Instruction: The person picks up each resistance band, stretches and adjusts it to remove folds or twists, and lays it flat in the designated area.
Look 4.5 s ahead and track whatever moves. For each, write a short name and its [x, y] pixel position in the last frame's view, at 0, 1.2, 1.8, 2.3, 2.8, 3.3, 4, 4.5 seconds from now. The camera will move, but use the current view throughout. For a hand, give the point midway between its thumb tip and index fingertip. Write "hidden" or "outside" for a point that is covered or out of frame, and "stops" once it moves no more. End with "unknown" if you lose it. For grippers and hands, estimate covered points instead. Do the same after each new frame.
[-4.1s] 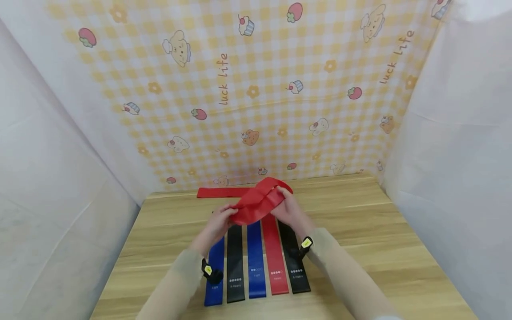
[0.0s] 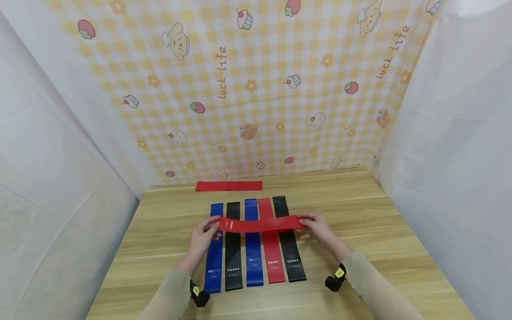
red resistance band: [261, 225] [261, 235] [261, 235] [261, 232] [263, 227] [266, 224] [273, 225] [279, 226]
left hand: [215, 221] [216, 237] [216, 235] [217, 233] [218, 235] [224, 236] [237, 255] [247, 262]
right hand: [296, 219] [296, 227] [301, 231] [300, 219] [301, 208] [303, 200] [304, 196] [305, 191]

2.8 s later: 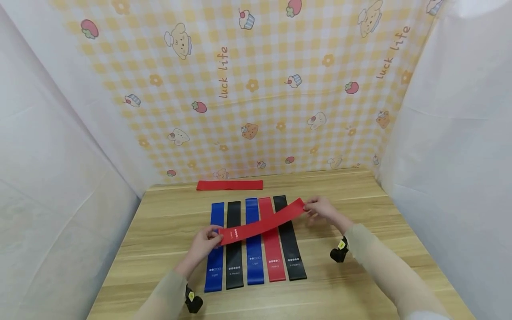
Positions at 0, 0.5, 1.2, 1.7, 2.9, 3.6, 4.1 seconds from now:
red resistance band: [264, 226] [267, 223] [274, 224] [279, 225] [294, 222] [302, 223] [307, 224]
left hand: [219, 234] [225, 234] [238, 253] [248, 260] [282, 269] [301, 271] [314, 272]
right hand: [302, 207] [303, 199] [305, 195] [305, 191] [306, 180] stops

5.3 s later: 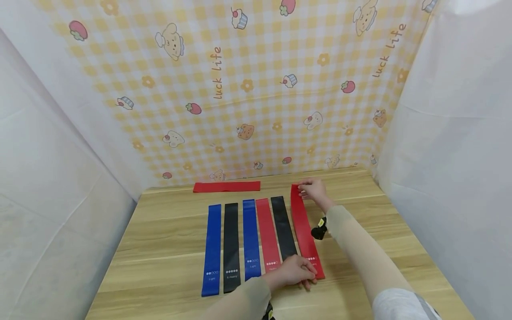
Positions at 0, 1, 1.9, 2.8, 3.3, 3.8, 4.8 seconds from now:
red resistance band: [303, 231] [302, 233] [301, 233] [299, 233] [300, 233] [289, 218] [289, 218]
left hand: [315, 280] [314, 280] [314, 280] [314, 280] [314, 280] [301, 261] [228, 224]
right hand: [297, 186] [297, 191] [293, 197] [291, 198] [291, 198] [285, 196] [255, 196]

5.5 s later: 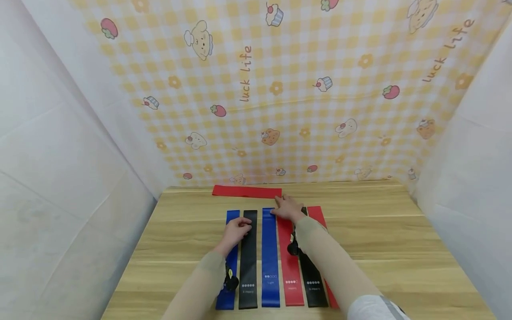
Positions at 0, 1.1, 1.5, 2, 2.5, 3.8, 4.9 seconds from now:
red resistance band: [247, 192] [241, 193] [243, 194] [242, 194] [242, 194] [238, 189] [264, 186]
left hand: [248, 226] [235, 202] [233, 200] [232, 207] [223, 211] [226, 188] [248, 216]
right hand: [270, 204] [238, 206] [235, 206] [238, 216] [236, 213] [236, 197] [262, 170]

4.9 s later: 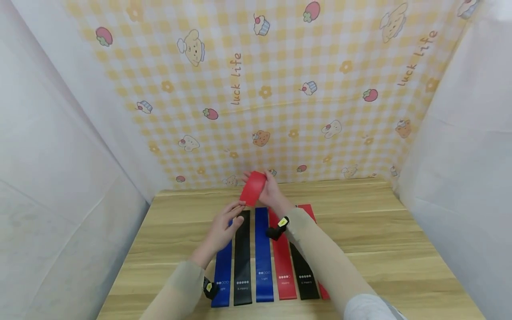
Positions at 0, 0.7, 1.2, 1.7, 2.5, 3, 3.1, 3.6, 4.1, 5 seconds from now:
red resistance band: [255, 185] [282, 219] [289, 241] [281, 230] [270, 230] [267, 232] [267, 233] [267, 226] [269, 227] [275, 226]
left hand: [241, 213] [251, 248] [246, 236] [240, 210] [226, 203] [223, 204] [221, 204] [223, 208] [224, 208] [236, 199]
right hand: [253, 170] [297, 190] [316, 218] [309, 247] [299, 252] [298, 251] [298, 251] [303, 243] [304, 242] [306, 253]

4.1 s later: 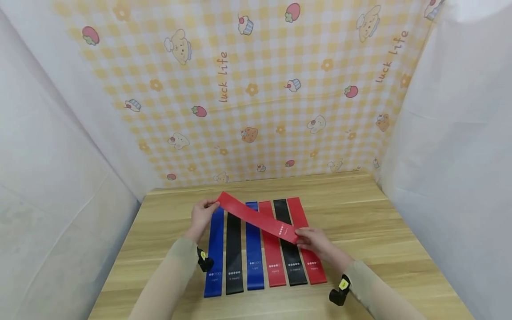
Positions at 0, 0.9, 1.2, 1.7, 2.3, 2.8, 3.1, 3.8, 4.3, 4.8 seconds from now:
red resistance band: [258, 220] [264, 219] [268, 218] [280, 220] [294, 221] [307, 226] [318, 228] [325, 232] stops
left hand: [215, 203] [226, 194] [233, 189] [248, 186] [270, 184] [289, 186] [301, 187] [313, 191] [317, 192] [319, 198]
right hand: [292, 233] [294, 243] [298, 247] [305, 253] [313, 262] [325, 269] [331, 272] [337, 276] stops

